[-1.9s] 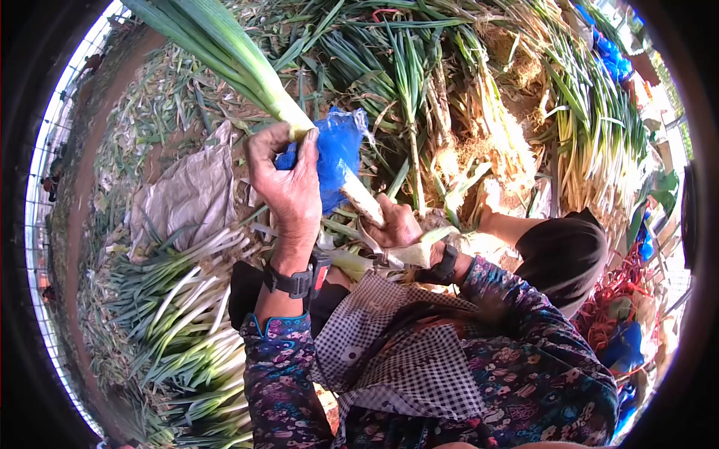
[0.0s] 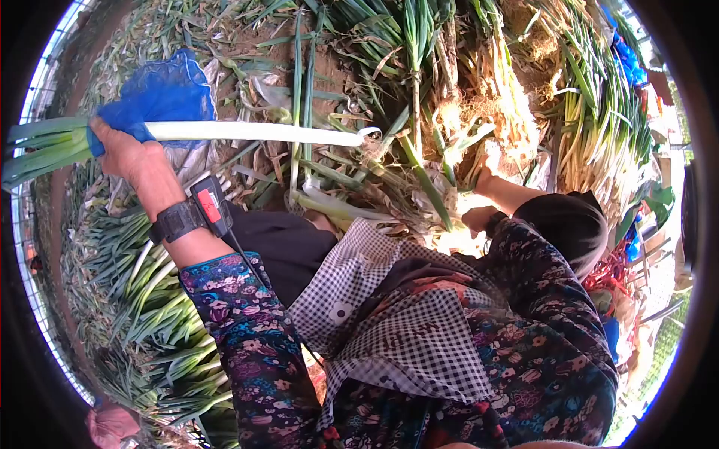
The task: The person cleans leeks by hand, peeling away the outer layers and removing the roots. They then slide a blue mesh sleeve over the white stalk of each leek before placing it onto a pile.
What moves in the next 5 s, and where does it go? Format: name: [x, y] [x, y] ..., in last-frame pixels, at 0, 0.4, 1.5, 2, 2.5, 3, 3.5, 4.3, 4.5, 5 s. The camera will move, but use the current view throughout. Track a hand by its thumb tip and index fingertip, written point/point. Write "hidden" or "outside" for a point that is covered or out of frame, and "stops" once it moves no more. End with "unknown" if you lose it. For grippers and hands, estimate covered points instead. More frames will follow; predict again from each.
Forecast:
blue mesh net: [160, 101] [197, 77] [200, 92] [236, 85] [267, 71] [223, 63] [265, 73] [173, 318] [208, 382] [216, 98]
thick leek: [174, 131] [199, 113] [189, 127] [219, 110] [241, 97] [218, 110] [266, 90] [180, 346] [194, 350] hidden
left hand: [95, 112]/[105, 118] [113, 114]/[132, 102] [121, 108]/[138, 98] [157, 76]/[171, 76] [175, 60]/[199, 50] [120, 85]/[160, 55] [193, 60]/[210, 53] [161, 354]/[165, 357] [177, 373]/[182, 368] [149, 101]/[150, 91]
right hand: [464, 220]/[466, 221] [322, 135]/[321, 115] [312, 160]/[315, 146] [318, 151]/[323, 136] [336, 131]/[343, 123] [439, 178]/[441, 176] [359, 161]/[359, 142] [454, 180]/[459, 181] [445, 194]/[451, 193] [436, 174]/[440, 177]

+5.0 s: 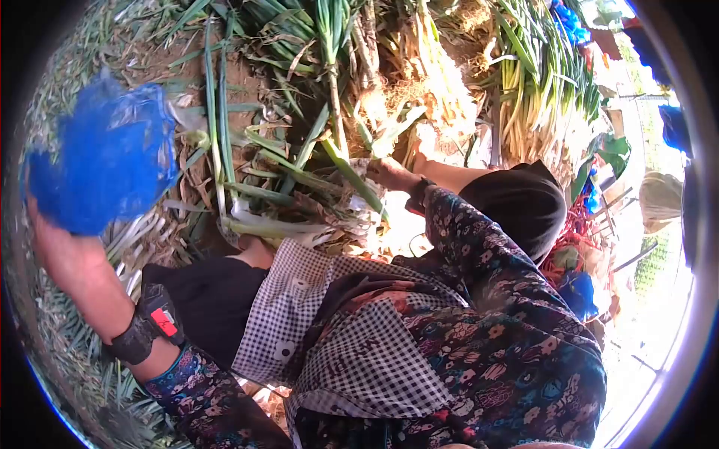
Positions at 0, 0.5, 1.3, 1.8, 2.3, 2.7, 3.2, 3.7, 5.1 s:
blue mesh net: [107, 155] [191, 158] [188, 147] [228, 155] stops
slender leek: [331, 67] [328, 67] [295, 80] [225, 44] [221, 116] [189, 142] [146, 146] [159, 133] [119, 146]
left hand: [41, 189]/[44, 173] [134, 75]/[131, 70] [162, 77]/[145, 58] [234, 110]/[234, 112] [127, 90]/[155, 67] [129, 95]/[145, 75] [97, 100]/[132, 96] [81, 98]/[117, 68] [53, 122]/[90, 87]
right hand: [367, 172]/[372, 174] [322, 110]/[331, 113] [307, 162]/[309, 155] [273, 169]/[274, 174] [298, 221]/[292, 198] [225, 162]/[223, 151] [260, 184]/[245, 174] [284, 164]/[279, 151] [280, 228]/[272, 209]

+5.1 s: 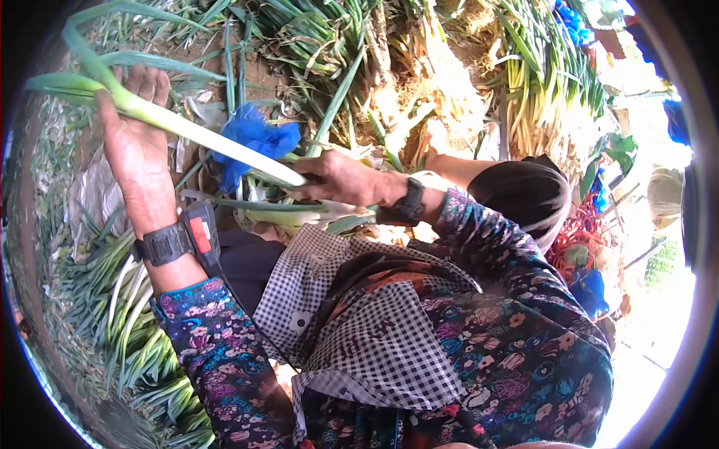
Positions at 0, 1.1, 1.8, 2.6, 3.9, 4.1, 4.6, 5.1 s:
blue mesh net: [254, 139] [254, 139] [254, 139] [261, 112] [445, 35] [426, 95] [334, 129] [217, 165]
slender leek: [163, 118] [157, 131] [135, 152] [198, 112] [103, 195] [79, 275] [100, 276] hidden
left hand: [100, 92]/[133, 69] [56, 134]/[74, 117] [58, 132]/[87, 110] [199, 101]/[196, 91] [73, 171]/[66, 155] [53, 278]/[50, 278] [69, 246]/[67, 241] [157, 99]/[164, 86]
right hand: [300, 201]/[294, 185] [300, 161]/[267, 182] [389, 178]/[392, 173] [293, 119]/[293, 122] [459, 45]/[454, 56] [429, 104]/[429, 114] [344, 145]/[346, 133] [262, 170]/[254, 148]

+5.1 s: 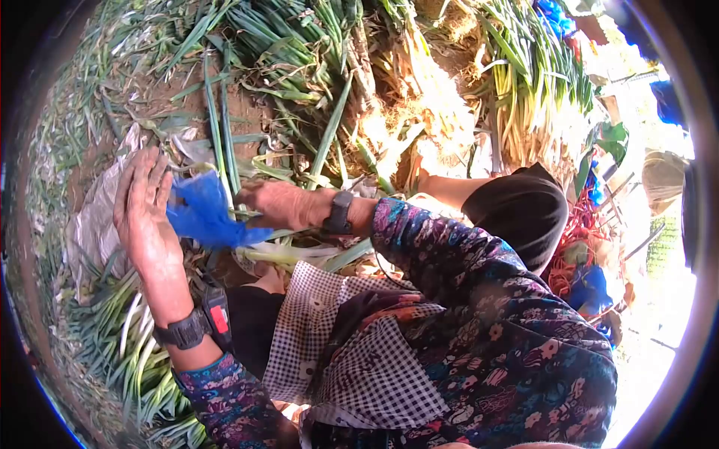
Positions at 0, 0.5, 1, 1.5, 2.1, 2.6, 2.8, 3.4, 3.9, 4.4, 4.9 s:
blue mesh net: [208, 213] [158, 271] stops
large leafy leek: [356, 56] [352, 55] [318, 97] [282, 126] [190, 169] [199, 158] [177, 171] [205, 149] [212, 120] [283, 87] [259, 95]
left hand: [134, 170]/[140, 150] [196, 130]/[210, 123] [244, 110]/[257, 107] [214, 117]/[227, 119] [106, 147]/[127, 117] [124, 150]/[140, 111] [83, 166]/[100, 129] [137, 141]/[137, 112] [170, 129]/[154, 116] [162, 160]/[180, 147] [258, 109]/[232, 87]
right hand: [253, 220]/[242, 197] [354, 84]/[363, 94] [328, 192]/[316, 197] [279, 174]/[275, 200] [284, 243]/[282, 214] [269, 122]/[264, 141] [348, 216]/[348, 210] [270, 236]/[268, 215] [276, 222]/[283, 201] [294, 153]/[290, 151] [288, 201]/[296, 182]

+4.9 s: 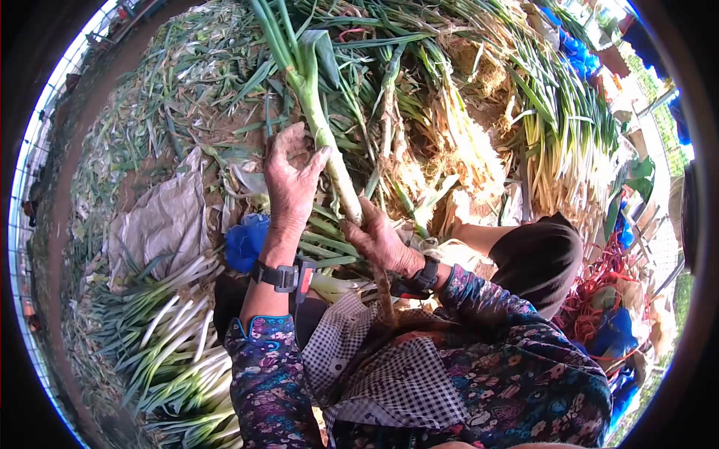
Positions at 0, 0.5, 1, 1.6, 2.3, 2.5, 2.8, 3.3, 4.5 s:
large leafy leek: [324, 140] [298, 139] [330, 149] [353, 159] [338, 148] [350, 141] [334, 140] [328, 147] [222, 197]
left hand: [325, 150]/[306, 132] [313, 161]/[307, 157] [270, 133]/[256, 119] [295, 175]/[284, 147] [387, 226]/[383, 225] [387, 235]/[394, 233] [338, 162]/[343, 161] [327, 168]/[335, 168] [142, 169]/[180, 142]
right hand: [341, 225]/[348, 212] [343, 230]/[352, 217] [368, 231]/[365, 218] [378, 236]/[373, 219] [378, 217]/[384, 203] [389, 187]/[376, 191] [354, 211]/[355, 193] [351, 220]/[354, 204] [402, 242]/[398, 239]

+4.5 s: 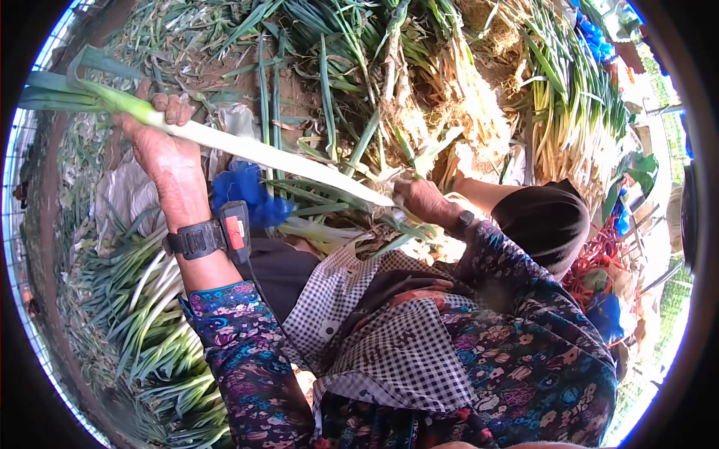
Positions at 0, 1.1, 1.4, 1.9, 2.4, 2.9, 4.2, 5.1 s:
large leafy leek: [202, 135] [188, 148] [174, 142] [265, 164] [318, 100] [273, 145] [203, 377] hidden
leek with dry brown skin: [392, 51] [392, 51] [392, 51] [392, 51] [392, 51] [392, 51] [392, 51] [390, 14]
left hand: [112, 111]/[156, 77] [87, 130]/[136, 100] [96, 140]/[114, 119] [114, 125]/[121, 121] [292, 103]/[321, 95] [144, 106]/[183, 84] [150, 370]/[151, 366] [315, 89]/[320, 92]
right hand: [403, 191]/[398, 187] [435, 213]/[433, 208] [420, 187]/[418, 180] [337, 201]/[337, 184] [364, 173]/[362, 191] [392, 247]/[397, 243] [402, 213]/[404, 208] [381, 62]/[379, 68]

